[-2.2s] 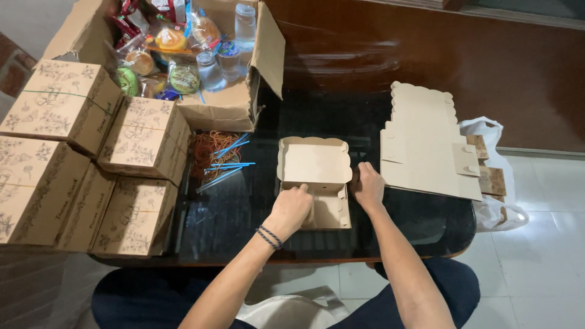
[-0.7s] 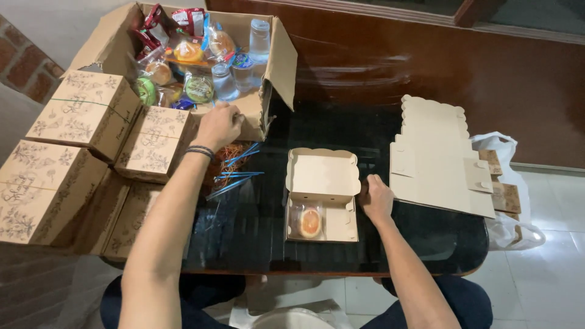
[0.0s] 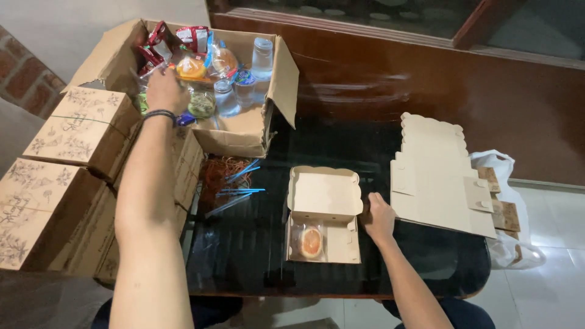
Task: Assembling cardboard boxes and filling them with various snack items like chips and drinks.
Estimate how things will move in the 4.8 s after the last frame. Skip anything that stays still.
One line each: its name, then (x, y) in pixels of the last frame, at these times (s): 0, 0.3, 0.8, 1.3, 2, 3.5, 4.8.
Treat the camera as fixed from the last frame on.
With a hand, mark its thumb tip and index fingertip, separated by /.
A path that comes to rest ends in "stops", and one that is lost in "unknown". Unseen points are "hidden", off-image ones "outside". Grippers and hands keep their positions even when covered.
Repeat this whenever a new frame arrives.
red snack packet: hidden (151, 54) (162, 43) (206, 60) (286, 215) (311, 229) (309, 236)
left hand: (186, 92)/(175, 78) (169, 75)/(155, 62) (169, 74)/(165, 71) (203, 97)/(198, 78) (281, 228)/(276, 224) (304, 238)/(312, 235) (233, 115)/(230, 102)

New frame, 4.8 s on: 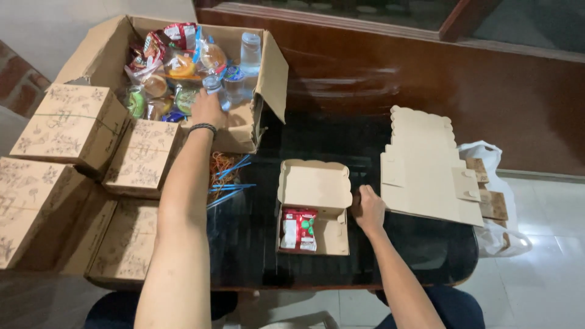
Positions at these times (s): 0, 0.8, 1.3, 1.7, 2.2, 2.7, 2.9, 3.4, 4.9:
sealed plastic water cup: (216, 92) (222, 98) (224, 108) (222, 114) (198, 82) (268, 208) (313, 226) (336, 233) (328, 233)
left hand: (220, 113)/(217, 100) (229, 106)/(214, 82) (233, 116)/(224, 100) (226, 120)/(213, 111) (209, 91)/(196, 79) (286, 200)/(281, 199) (332, 228)/(314, 204) (348, 226)/(324, 212) (294, 233)/(297, 227)

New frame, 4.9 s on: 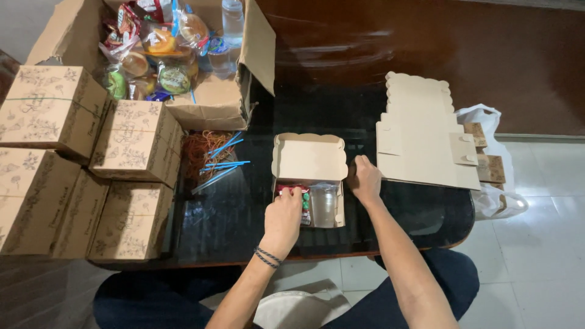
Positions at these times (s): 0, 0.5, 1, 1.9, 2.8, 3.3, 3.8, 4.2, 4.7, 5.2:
kraft snack box with floral lid: (309, 183) (309, 183) (309, 183) (309, 183) (309, 183) (309, 183) (311, 181) (313, 199) (314, 200) (315, 192)
blue drinking straw: (215, 179) (215, 179) (220, 174) (241, 196) (243, 194) (317, 199) (307, 204) stops
left hand: (291, 205)/(294, 200) (287, 203)/(292, 198) (216, 182)/(218, 183) (241, 209)/(235, 211) (243, 207)/(243, 203) (300, 201)/(305, 202) (280, 203)/(278, 182) (277, 207)/(264, 178) (269, 196)/(274, 179) (274, 198)/(271, 177)
right hand: (354, 168)/(355, 169) (355, 167)/(355, 168) (354, 169)/(355, 169) (354, 168)/(356, 167) (364, 162)/(358, 162) (354, 170)/(346, 165) (339, 178)/(339, 164) (337, 187)/(326, 176) (353, 186)/(345, 174) (355, 178)/(349, 171)

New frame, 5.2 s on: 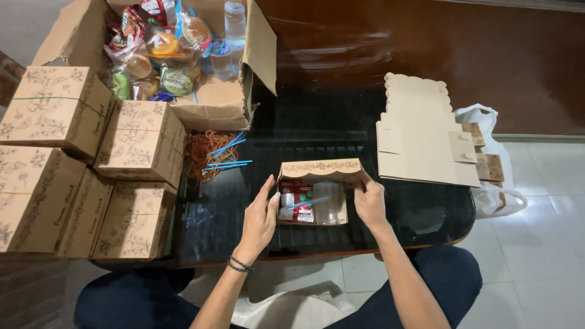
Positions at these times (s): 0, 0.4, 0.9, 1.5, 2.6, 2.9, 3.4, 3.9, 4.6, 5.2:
kraft snack box with floral lid: (316, 190) (314, 198) (311, 200) (305, 188) stops
left hand: (275, 196)/(272, 177) (276, 198)/(269, 175) (264, 205)/(277, 182) (274, 213)/(284, 189) (284, 207)/(278, 186) (286, 207)/(277, 185) (286, 207)/(279, 186) (289, 209)/(279, 182) (288, 206)/(275, 180) (287, 206)/(274, 180)
right hand: (355, 177)/(349, 170) (346, 193)/(338, 180) (342, 229)/(330, 187) (332, 212)/(331, 178) (325, 200)/(335, 183) (326, 199)/(334, 187) (327, 198)/(344, 181) (327, 194)/(335, 179) (330, 194)/(333, 179) (325, 198)/(330, 185)

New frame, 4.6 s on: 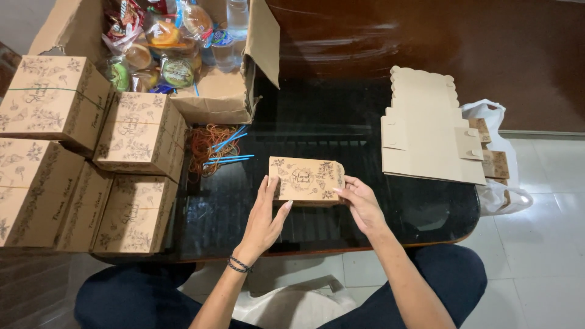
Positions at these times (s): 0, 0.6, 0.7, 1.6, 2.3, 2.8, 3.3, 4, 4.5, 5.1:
rubber band: hidden hidden hidden hidden hidden (209, 172) (197, 171) (270, 179) (336, 186) (328, 191)
left hand: (290, 202)/(277, 176) (289, 202)/(276, 175) (289, 203)/(276, 175) (283, 180)/(272, 157) (223, 179)/(210, 160) (211, 178)/(209, 177) (187, 180)/(192, 179) (278, 187)/(280, 187) (338, 192)/(342, 186) (318, 196)/(330, 190)
right hand: (333, 190)/(336, 175) (328, 194)/(332, 181) (328, 193)/(339, 179) (322, 186)/(329, 159) (356, 176)/(360, 165) (360, 176)/(365, 165) (357, 177)/(361, 165) (345, 184)/(347, 170) (332, 194)/(333, 176) (334, 191)/(328, 192)

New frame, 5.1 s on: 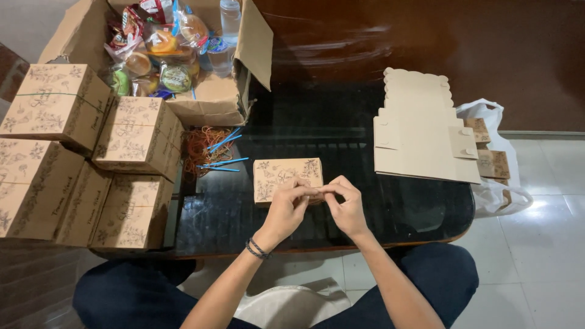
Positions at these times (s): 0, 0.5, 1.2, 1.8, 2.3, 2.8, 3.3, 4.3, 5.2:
rubber band: (317, 190) (328, 183) (333, 180) (331, 183) (330, 200) (329, 202) (326, 202) hidden hidden
left hand: (307, 195)/(319, 190) (290, 204)/(308, 180) (297, 188)/(300, 166) (294, 203)/(303, 185) (293, 209)/(304, 189) (311, 200)/(314, 181) (316, 203)/(321, 187) (306, 195)/(317, 183) (311, 199)/(309, 180)
right hand: (323, 190)/(318, 191) (334, 181)/(329, 177) (340, 179)/(335, 174) (340, 181)/(332, 176) (330, 195)/(321, 194) (331, 191)/(324, 194) (329, 192)/(321, 195) (322, 187)/(316, 189) (337, 182)/(336, 179)

